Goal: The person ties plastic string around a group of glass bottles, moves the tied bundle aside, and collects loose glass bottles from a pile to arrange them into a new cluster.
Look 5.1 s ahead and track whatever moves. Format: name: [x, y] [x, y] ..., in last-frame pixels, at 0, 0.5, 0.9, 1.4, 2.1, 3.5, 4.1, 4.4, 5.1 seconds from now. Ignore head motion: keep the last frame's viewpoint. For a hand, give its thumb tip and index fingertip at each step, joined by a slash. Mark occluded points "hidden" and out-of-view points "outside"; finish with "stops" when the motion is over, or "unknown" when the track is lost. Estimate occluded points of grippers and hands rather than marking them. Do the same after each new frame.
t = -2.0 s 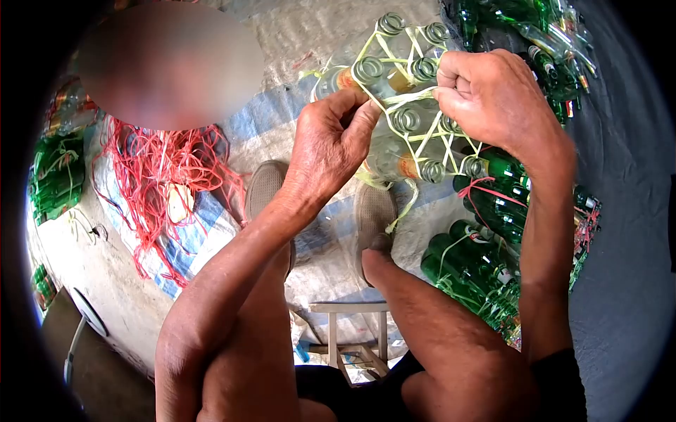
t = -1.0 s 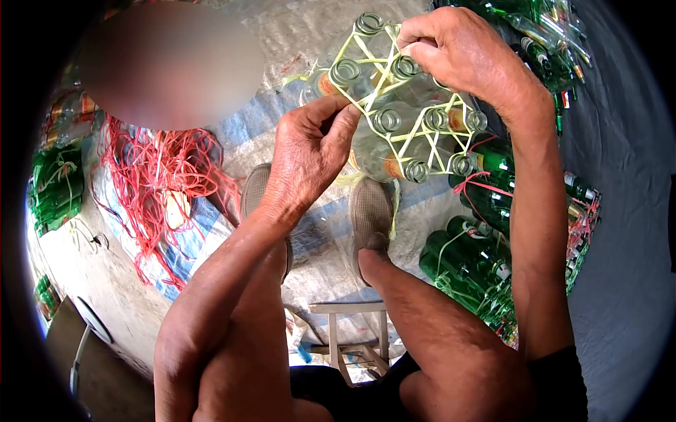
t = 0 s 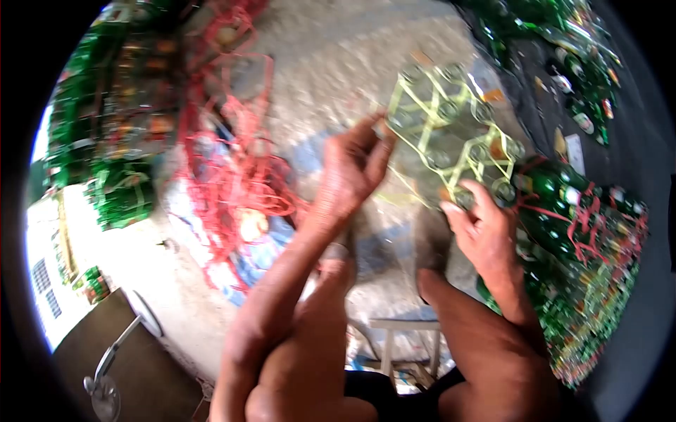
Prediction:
bundle of clear glass bottles: [449, 135] [444, 153] [441, 167] [437, 198] stops
yellow-green plastic string: [420, 150] [420, 162] [417, 184] [405, 226] [386, 234] [398, 296] [409, 289] [412, 278] [423, 269]
left hand: [392, 139]/[384, 115] [392, 181]/[383, 158] [396, 208]/[390, 185] [387, 255]/[387, 244] [342, 240]/[341, 236] [395, 347]/[393, 337] [395, 293]/[419, 276] [403, 277]/[414, 263] [416, 261]/[413, 254]
right hand: [449, 207]/[462, 188] [474, 222]/[482, 202] [482, 231]/[486, 209] [478, 258]/[481, 233] [594, 383]/[606, 359] [394, 289]/[387, 292] [407, 289]/[403, 283] [421, 291]/[422, 291] [428, 281]/[422, 281]

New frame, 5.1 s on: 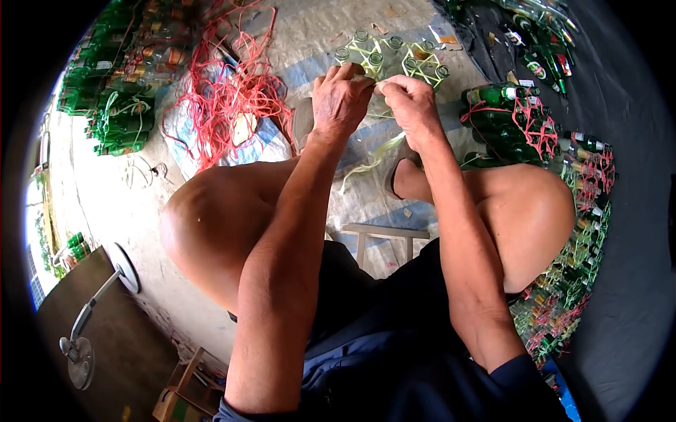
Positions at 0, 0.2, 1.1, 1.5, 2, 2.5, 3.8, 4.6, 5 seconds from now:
yellow-green plastic string: [377, 87] [382, 80] [385, 73] [377, 74] [379, 76] [379, 81] [378, 80] [378, 77] [373, 75]
left hand: [372, 87]/[371, 84] [374, 84]/[373, 83] [372, 82]/[370, 76] [367, 81]/[370, 77] [366, 82]/[371, 76] [365, 81]/[371, 77] [367, 79]/[370, 78] [368, 75]/[366, 75] [367, 73]/[365, 72]
right hand: [380, 86]/[376, 91] [394, 81]/[389, 87] [392, 73]/[394, 82] [382, 75]/[385, 82] [390, 67]/[385, 63] [386, 70]/[390, 65] [380, 71]/[378, 59] [388, 65]/[388, 51] [371, 76]/[379, 71]

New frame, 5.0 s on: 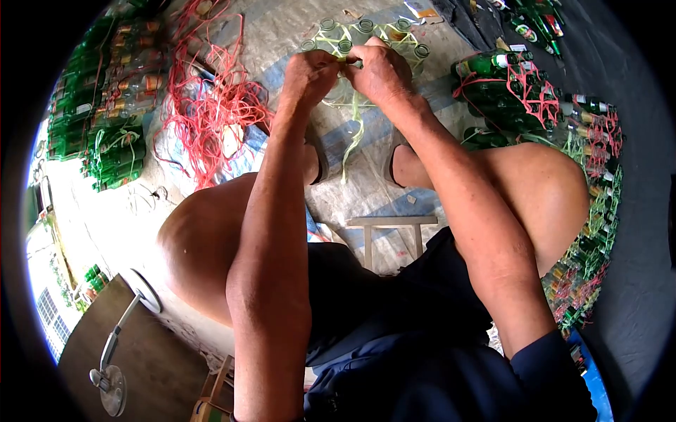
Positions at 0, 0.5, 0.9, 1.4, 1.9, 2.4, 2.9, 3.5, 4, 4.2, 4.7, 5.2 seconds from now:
yellow-green plastic string: [344, 65] [346, 66] [344, 65] [344, 66] [348, 70] [352, 73] [353, 72] [354, 77] [353, 81] stops
right hand: [343, 67]/[350, 59] [340, 66]/[352, 64] [342, 64]/[351, 65] [345, 64]/[352, 66] [352, 69]/[353, 69] [357, 77]/[357, 76] [348, 80]/[359, 78] [354, 87]/[360, 90] [354, 107]/[360, 112] [353, 111]/[359, 116] [352, 113]/[355, 119] [348, 115]/[353, 123]

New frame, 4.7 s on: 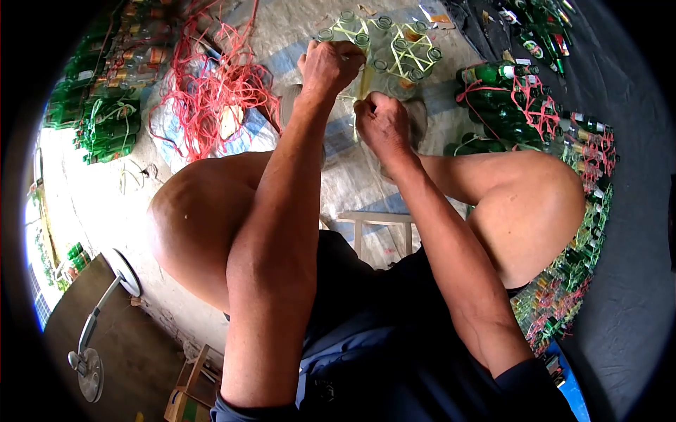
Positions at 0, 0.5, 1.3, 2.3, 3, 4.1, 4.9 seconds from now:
yellow-green plastic string: [364, 76] [364, 77] [365, 84] [374, 58] stops
left hand: [361, 57]/[359, 51] [359, 60]/[361, 55] [354, 55]/[354, 48] outside [290, 371]/[281, 380] unknown
right hand: [362, 102]/[364, 109] [358, 104]/[361, 112] [346, 117]/[358, 114] [405, 52]/[403, 49] [433, 52]/[434, 30] [558, 241]/[577, 234] [562, 244]/[585, 232]

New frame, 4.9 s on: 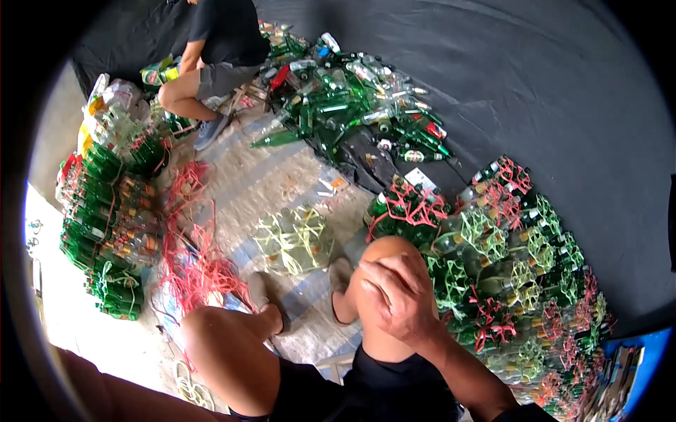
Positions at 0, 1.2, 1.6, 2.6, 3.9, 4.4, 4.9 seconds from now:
left hand: [162, 357]/[137, 296] [220, 326]/[214, 306] [229, 333]/[220, 310] [229, 263]/[232, 255] [209, 279]/[208, 267] [191, 209]/[199, 208] [220, 243]/[218, 243]
right hand: [372, 281]/[366, 264] [357, 274]/[358, 250] [344, 268]/[341, 253] [319, 224]/[323, 217] [323, 239]/[335, 220] [338, 236]/[361, 197] [337, 233]/[370, 220]

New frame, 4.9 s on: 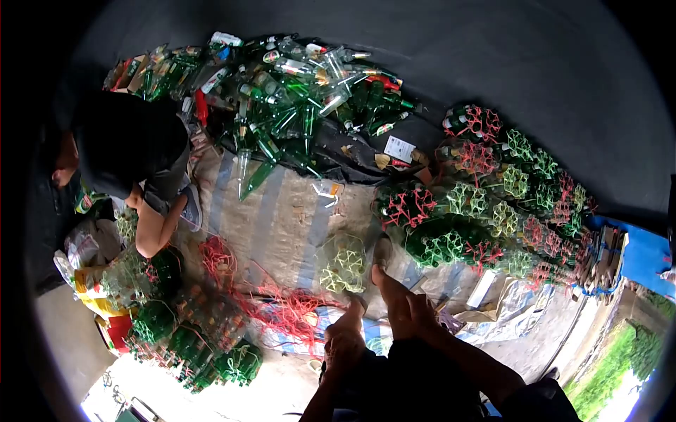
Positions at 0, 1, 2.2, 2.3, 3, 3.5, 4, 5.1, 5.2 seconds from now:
clear unlabelled glass bottle: hidden [332, 82] [332, 82] [332, 82] [325, 87] [324, 88] [286, 141] [275, 164] [275, 164]
left hand: [355, 344]/[352, 343] [309, 293]/[308, 283] [357, 220]/[357, 221] [357, 217]/[357, 218] [358, 201]/[360, 200] [359, 200]/[360, 199] [362, 205]/[361, 204] [363, 214]/[364, 209] [356, 196]/[356, 195]
right hand: [400, 314]/[408, 295] [376, 304]/[385, 291] [363, 109]/[373, 107] [352, 90]/[366, 86] [344, 77]/[350, 79] [344, 78]/[346, 81] [294, 142]/[296, 141] [287, 168]/[282, 161] [297, 138]/[298, 131]

